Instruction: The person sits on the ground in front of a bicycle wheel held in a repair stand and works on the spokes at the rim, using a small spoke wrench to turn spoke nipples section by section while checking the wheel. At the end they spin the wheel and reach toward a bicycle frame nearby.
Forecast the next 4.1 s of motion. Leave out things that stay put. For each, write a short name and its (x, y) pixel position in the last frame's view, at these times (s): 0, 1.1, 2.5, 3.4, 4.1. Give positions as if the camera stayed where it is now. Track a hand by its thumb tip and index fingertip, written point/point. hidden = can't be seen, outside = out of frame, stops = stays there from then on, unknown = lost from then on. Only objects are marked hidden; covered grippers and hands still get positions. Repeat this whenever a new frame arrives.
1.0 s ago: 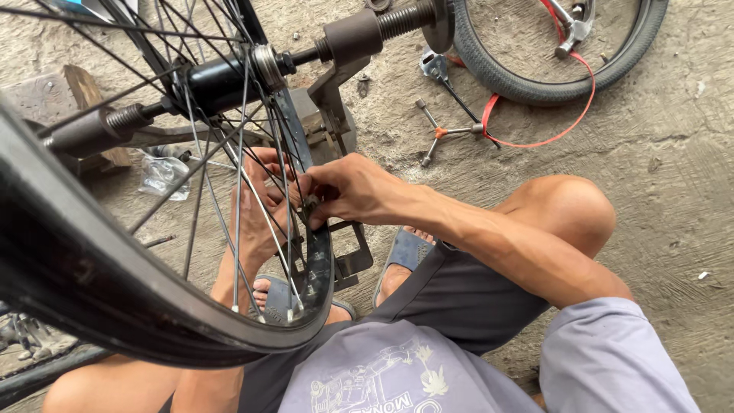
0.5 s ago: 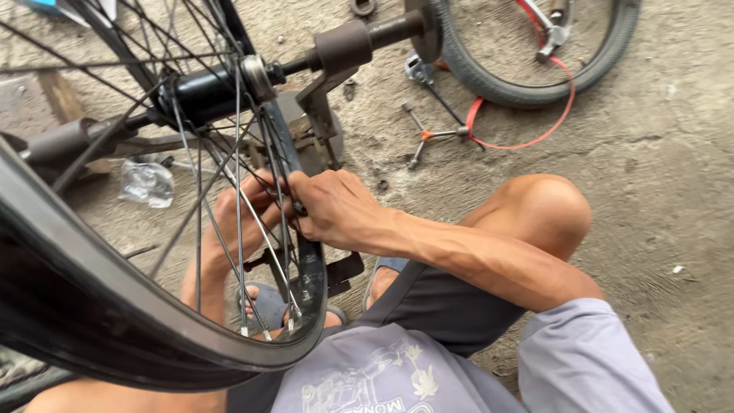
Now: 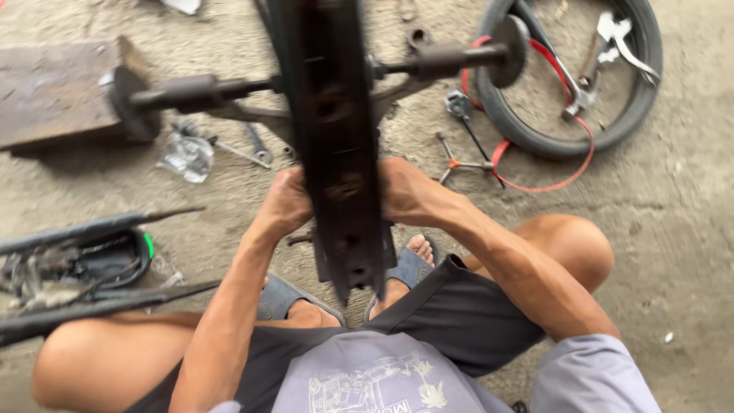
black spoked bicycle wheel: (327, 92) (354, 66) (280, 78) (293, 65) (336, 82)
small silver spoke wrench: hidden (347, 202) (333, 203) (401, 198) hidden
left hand: (346, 181)/(355, 155) (365, 193)/(368, 177) (331, 199)/(324, 194) (335, 199)/(339, 180) (359, 132)/(375, 143)
right hand: (351, 203)/(345, 188) (336, 192)/(333, 156) (336, 215)/(334, 197) (353, 240)/(343, 238) (375, 215)/(380, 209)

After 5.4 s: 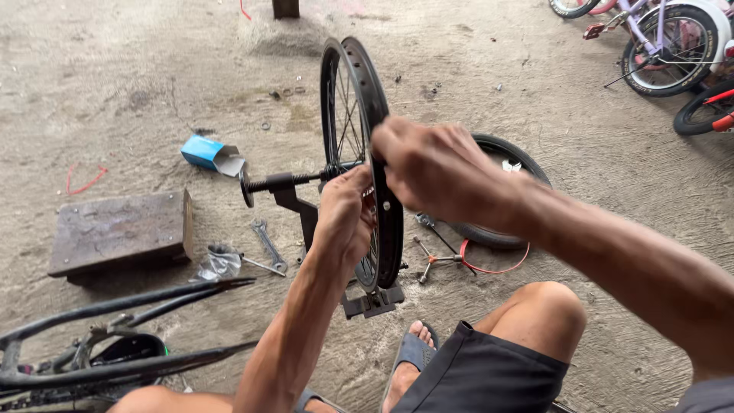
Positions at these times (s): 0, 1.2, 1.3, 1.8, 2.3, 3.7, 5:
left hand: (370, 159)/(384, 165) (362, 131)/(374, 140) (361, 132)/(374, 141) (370, 130)/(381, 141) (370, 131)/(381, 140) (365, 133)/(374, 141) (364, 132)/(370, 144)
right hand: (398, 165)/(400, 159) (383, 126)/(392, 119) (387, 124)/(397, 123) (385, 133)/(395, 122) (388, 133)/(398, 125) (373, 137)/(385, 114) (374, 130)/(387, 117)

